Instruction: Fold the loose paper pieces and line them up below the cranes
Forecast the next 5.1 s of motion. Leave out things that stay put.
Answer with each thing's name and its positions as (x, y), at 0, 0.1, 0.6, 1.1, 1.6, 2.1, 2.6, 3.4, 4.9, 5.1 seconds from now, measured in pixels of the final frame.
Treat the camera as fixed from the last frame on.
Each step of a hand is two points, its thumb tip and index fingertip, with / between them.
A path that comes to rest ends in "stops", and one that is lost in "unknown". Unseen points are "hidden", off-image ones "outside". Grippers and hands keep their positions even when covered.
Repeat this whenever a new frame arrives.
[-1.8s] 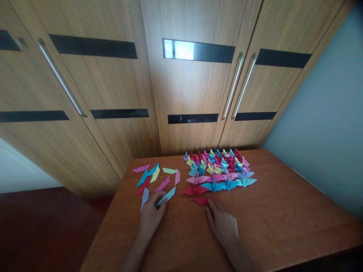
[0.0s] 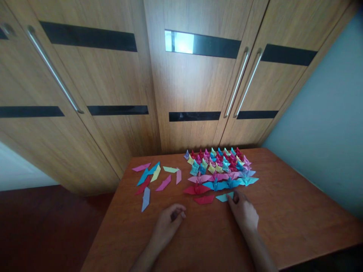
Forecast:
lavender paper boat: (146, 199) (146, 199) (146, 199) (146, 198) (154, 200) (167, 199) (199, 215) (247, 196) stops
left hand: (183, 215)/(186, 212) (182, 216)/(186, 213) (181, 210)/(183, 210) (148, 197)/(145, 197) (152, 204)/(153, 200) (167, 202)/(166, 204) (198, 218)/(198, 220) (191, 214)/(192, 216) (152, 192)/(153, 188) (145, 189)/(142, 185)
right hand: (230, 196)/(234, 201) (230, 195)/(234, 199) (233, 197)/(235, 193) (206, 212)/(202, 213) (206, 215)/(200, 216) (203, 214)/(199, 215) (200, 215)/(199, 221) (248, 194)/(252, 197) (189, 218)/(183, 220) (188, 220)/(182, 223)

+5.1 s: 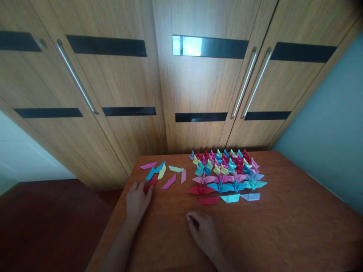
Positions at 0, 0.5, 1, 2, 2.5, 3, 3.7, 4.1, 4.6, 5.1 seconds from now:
red paper boat: (151, 184) (152, 186) (171, 197) (227, 204) (277, 198) (270, 194) stops
left hand: (151, 186)/(148, 182) (151, 190)/(150, 187) (176, 199)/(177, 199) (191, 214)/(192, 218) (192, 217)/(194, 220) (192, 218)/(195, 221) (184, 206)/(187, 207) (168, 187)/(169, 181) (169, 185)/(170, 180) (169, 189)/(171, 181)
right hand: (191, 218)/(185, 221) (192, 218)/(186, 221) (193, 214)/(189, 212) (231, 206)/(230, 202) (278, 196)/(289, 197) (274, 194)/(282, 192) (218, 204)/(215, 204) (197, 217)/(192, 220) stops

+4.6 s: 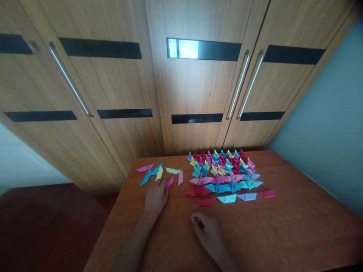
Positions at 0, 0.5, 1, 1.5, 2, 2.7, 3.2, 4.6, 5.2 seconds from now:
magenta paper boat: (168, 183) (168, 188) (186, 212) (194, 219) (221, 213) (218, 208) stops
light pink paper boat: (180, 178) (180, 178) (180, 178) (180, 178) (180, 178) (180, 178) (180, 178) (176, 181) (184, 192)
left hand: (166, 188)/(167, 183) (166, 192)/(168, 183) (185, 215)/(187, 210) (192, 222)/(193, 216) (187, 221)/(191, 218) (230, 253)/(228, 223) (228, 253)/(228, 226) (172, 186)/(173, 180) (184, 195)/(185, 197)
right hand: (194, 219)/(190, 222) (195, 219)/(190, 222) (196, 217)/(192, 215) (197, 217)/(197, 214) (226, 211)/(226, 206) (232, 211)/(231, 206) (234, 211)/(232, 207) (210, 224)/(205, 226) (209, 222)/(205, 225)

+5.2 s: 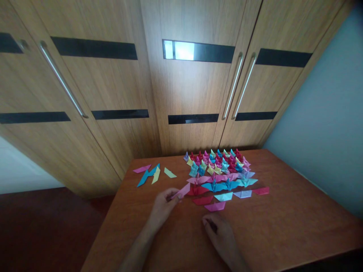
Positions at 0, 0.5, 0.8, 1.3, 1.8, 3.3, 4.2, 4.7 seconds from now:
light pink paper boat: (181, 192) (206, 217) (235, 207) (238, 204) stops
yellow paper boat: (156, 175) (156, 175) (156, 175) (156, 175) (156, 175) (160, 175) (170, 186) (203, 208)
left hand: (181, 194)/(182, 197) (205, 221)/(207, 224) (199, 217)/(200, 221) (197, 216)/(199, 220) (197, 216)/(199, 220) (157, 180)/(157, 176) (165, 189)/(167, 190) (197, 213)/(198, 213)
right hand: (206, 221)/(202, 224) (209, 219)/(207, 222) (240, 210)/(237, 213) (244, 205)/(247, 214) (241, 204)/(245, 212) (196, 225)/(199, 233) (196, 223)/(198, 232) (210, 215)/(206, 219)

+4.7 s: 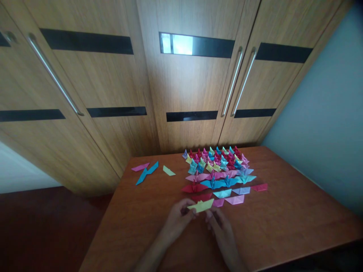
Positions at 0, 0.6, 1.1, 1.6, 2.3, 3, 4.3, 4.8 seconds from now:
yellow paper boat: (202, 206) (213, 214) (259, 198) (256, 197) stops
blue paper boat: (142, 177) (142, 177) (142, 177) (142, 177) (142, 177) (141, 178) (188, 210) (211, 222)
left hand: (196, 210)/(197, 210) (206, 219)/(205, 224) (203, 216)/(202, 222) (203, 217)/(203, 223) (202, 216)/(202, 221) (142, 183)/(141, 180) (183, 217)/(186, 218) (203, 230)/(209, 228)
right hand: (209, 212)/(205, 216) (218, 214)/(216, 221) (263, 197)/(264, 205) (260, 196)/(266, 203) (245, 198)/(244, 201) (188, 222)/(187, 228) (196, 214)/(193, 219) (215, 221)/(216, 229)

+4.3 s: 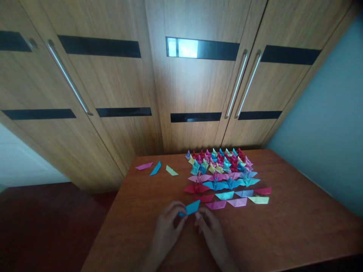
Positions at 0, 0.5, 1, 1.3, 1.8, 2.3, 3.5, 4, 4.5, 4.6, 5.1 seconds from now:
blue paper boat: (190, 209) (212, 222) (214, 216) stops
blue paper boat: (156, 168) (156, 168) (156, 168) (156, 168) (156, 168) (157, 168) (194, 202) (223, 226) (234, 219) (234, 216) (233, 211)
left hand: (185, 216)/(188, 217) (204, 230)/(210, 229) (224, 256)/(222, 231) (222, 255)/(221, 229) (220, 255)/(221, 230) (157, 178)/(156, 172) (187, 213)/(190, 207) (213, 235)/(219, 230) (255, 271)/(243, 232) (254, 268)/(242, 229) (254, 260)/(244, 224)
right hand: (198, 214)/(195, 219) (217, 222)/(217, 230) (230, 219)/(228, 222) (230, 220)/(228, 222) (231, 221)/(228, 223) (192, 228)/(189, 233) (200, 219)/(196, 215) (227, 224)/(225, 231) (243, 220)/(242, 221) (244, 219)/(243, 216) (244, 217)/(243, 215)

